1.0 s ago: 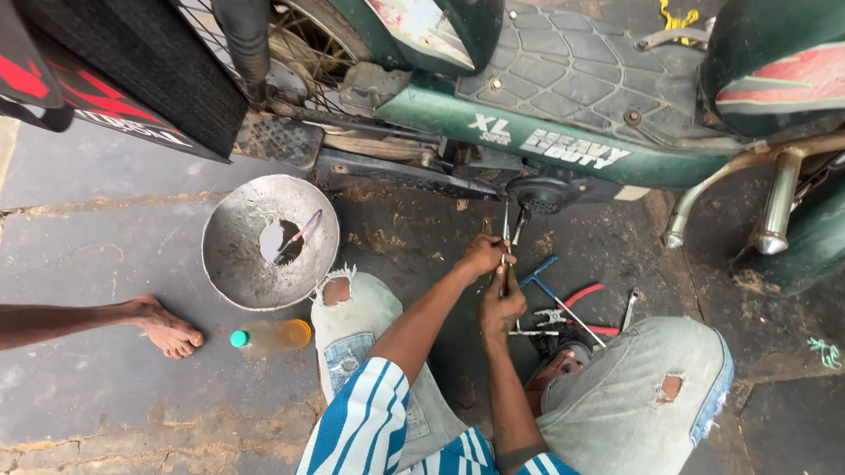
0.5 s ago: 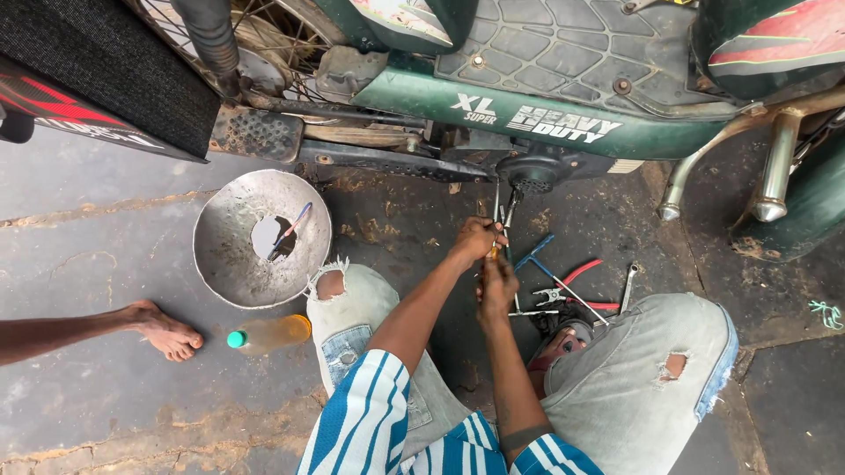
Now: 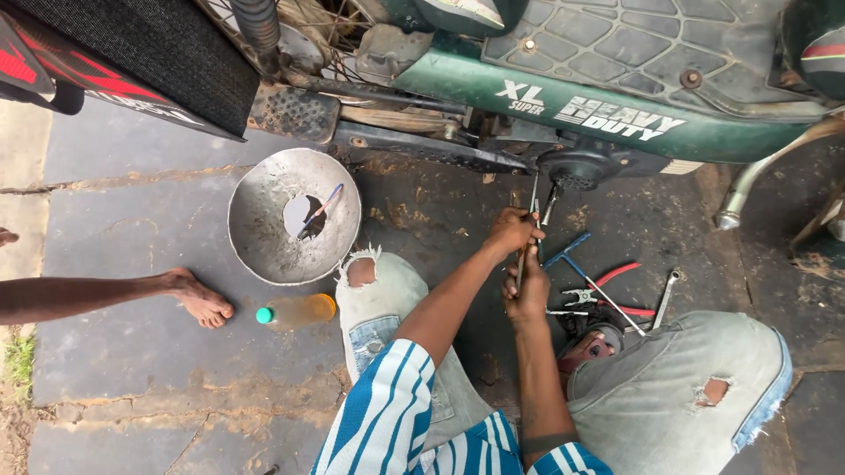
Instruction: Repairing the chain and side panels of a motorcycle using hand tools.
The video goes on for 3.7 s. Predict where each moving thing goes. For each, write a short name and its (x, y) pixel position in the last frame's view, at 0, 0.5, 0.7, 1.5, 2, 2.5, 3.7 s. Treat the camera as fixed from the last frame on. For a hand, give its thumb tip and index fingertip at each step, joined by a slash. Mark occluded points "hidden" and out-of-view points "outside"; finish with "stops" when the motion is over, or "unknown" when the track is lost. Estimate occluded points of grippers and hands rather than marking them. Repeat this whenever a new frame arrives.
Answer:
screwdriver with amber handle: (527, 235) (528, 227) (531, 227) (521, 220) (518, 221) (518, 227) (523, 211)
left hand: (534, 217)/(534, 217) (526, 216)/(532, 215) (529, 218)/(532, 212) (524, 218)/(521, 220) (526, 233)/(522, 239) (525, 229)/(519, 234) (585, 257)/(577, 230)
right hand: (533, 248)/(526, 244) (516, 252)/(534, 244) (529, 246)/(526, 243) (527, 241)/(526, 234) (509, 246)/(515, 246) (523, 245)/(512, 243) (508, 253)/(521, 251)

